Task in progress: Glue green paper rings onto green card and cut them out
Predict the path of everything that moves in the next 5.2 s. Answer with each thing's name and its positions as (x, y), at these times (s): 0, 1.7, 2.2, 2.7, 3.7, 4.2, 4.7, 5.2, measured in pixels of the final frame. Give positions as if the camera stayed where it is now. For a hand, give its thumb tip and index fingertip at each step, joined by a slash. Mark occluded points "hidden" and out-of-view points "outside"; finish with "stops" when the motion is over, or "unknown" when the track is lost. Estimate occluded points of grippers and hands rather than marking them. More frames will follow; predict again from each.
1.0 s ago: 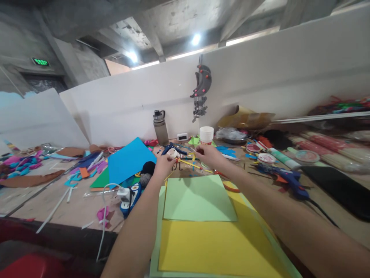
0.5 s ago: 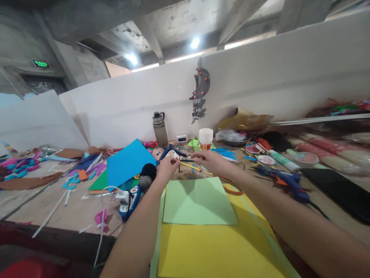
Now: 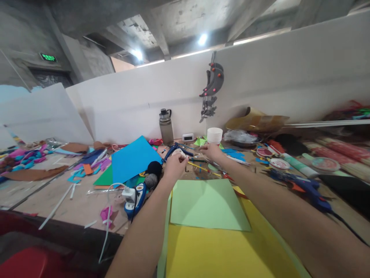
light green paper sheet: (207, 205) (207, 194) (210, 182) (206, 177) (202, 195) (205, 197) (205, 193) (206, 172)
right hand: (197, 147)/(199, 149) (217, 173)/(215, 178) (224, 147)/(221, 142) (229, 147)/(236, 133) (215, 162)/(216, 146) (217, 162)/(217, 157) (223, 154)/(222, 150) (224, 157)/(222, 153)

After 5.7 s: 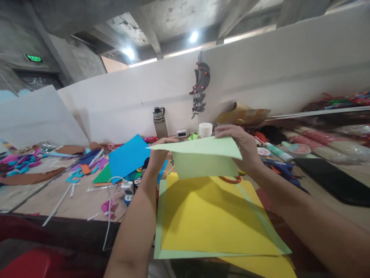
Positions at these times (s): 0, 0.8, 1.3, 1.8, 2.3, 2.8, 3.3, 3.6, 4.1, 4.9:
light green paper sheet: (201, 154) (205, 174) (205, 180) (203, 182) (205, 174) (204, 184) (205, 182) (205, 182) (213, 177) (218, 175)
left hand: (174, 144)/(175, 143) (183, 164)/(185, 160) (178, 181)/(183, 181) (182, 189)/(184, 189) (181, 181)/(173, 182) (179, 179)/(180, 173) (185, 174)/(177, 172) (184, 176)/(177, 172) (194, 153)/(189, 153) (201, 151)/(200, 148)
right hand: (223, 138)/(216, 138) (226, 169)/(221, 169) (224, 195)/(217, 192) (225, 193)/(222, 196) (222, 186)/(218, 178) (217, 173)/(210, 162) (196, 215)/(185, 200) (197, 213)/(185, 201) (214, 153)/(217, 142) (225, 141)/(220, 142)

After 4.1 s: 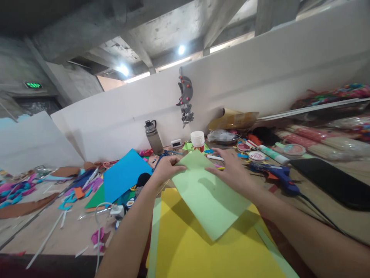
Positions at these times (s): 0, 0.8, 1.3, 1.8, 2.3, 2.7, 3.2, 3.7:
light green paper sheet: (208, 193) (212, 191) (215, 189) (217, 192) (217, 194) (216, 193) (212, 190) (214, 194)
left hand: (186, 168)/(182, 167) (192, 165)/(192, 161) (191, 162)/(196, 161) (189, 161)/(194, 158) (189, 160)/(194, 157) (189, 159)/(194, 157) (187, 154)/(191, 152) (184, 152)/(188, 153)
right hand: (206, 166)/(208, 153) (214, 154)/(211, 154) (219, 150)/(218, 150) (223, 150)/(223, 152) stops

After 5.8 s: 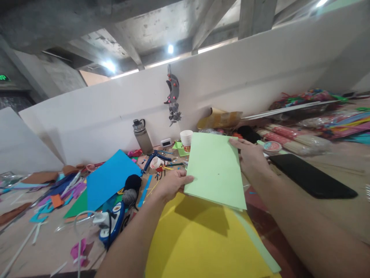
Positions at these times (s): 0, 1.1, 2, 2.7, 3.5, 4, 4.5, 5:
light green paper sheet: (214, 169) (165, 138) (172, 142) (179, 144) (187, 146) (190, 145) (182, 153) (189, 180)
left hand: (195, 177)/(195, 180) (165, 155)/(165, 153) (175, 157)/(173, 161) (183, 162)/(180, 169) (176, 160)/(172, 167) (153, 154)/(157, 156) (165, 156)/(160, 149) (172, 169)/(174, 163)

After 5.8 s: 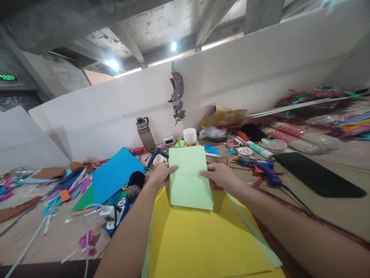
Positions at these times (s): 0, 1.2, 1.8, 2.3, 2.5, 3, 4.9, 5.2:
light green paper sheet: (190, 176) (191, 169) (192, 164) (188, 166) (189, 167) (191, 167) (198, 190) (198, 185)
left hand: (179, 165)/(180, 165) (182, 168)/(182, 165) (178, 159)/(178, 162) (174, 158)/(174, 161) (175, 159)/(175, 162) (176, 159)/(176, 163) (185, 169)/(183, 173) (183, 167)/(180, 171)
right hand: (197, 173)/(201, 176) (202, 167)/(206, 173) (202, 162)/(206, 169) (200, 165)/(204, 172) (201, 165)/(205, 173) (202, 162)/(208, 174) (206, 138)/(211, 145) (207, 134)/(205, 147)

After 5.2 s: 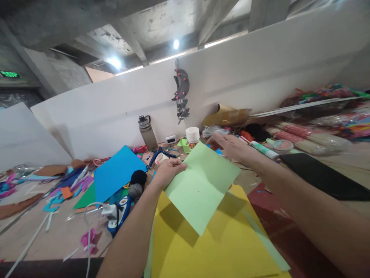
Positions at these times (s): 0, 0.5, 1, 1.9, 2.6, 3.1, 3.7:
light green paper sheet: (202, 185) (194, 164) (179, 141) (183, 140) (186, 142) (172, 140) (182, 142)
left hand: (187, 166)/(183, 170) (178, 155)/(178, 158) (162, 148)/(165, 148) (180, 154)/(180, 156) (187, 158)/(190, 161) (174, 155)/(176, 156) (177, 154)/(174, 158)
right hand: (212, 132)/(209, 146) (199, 158)/(198, 157) (222, 134)/(207, 142) (195, 159)/(199, 154) (191, 163)/(192, 160) (200, 156)/(204, 162) (208, 144)/(204, 146)

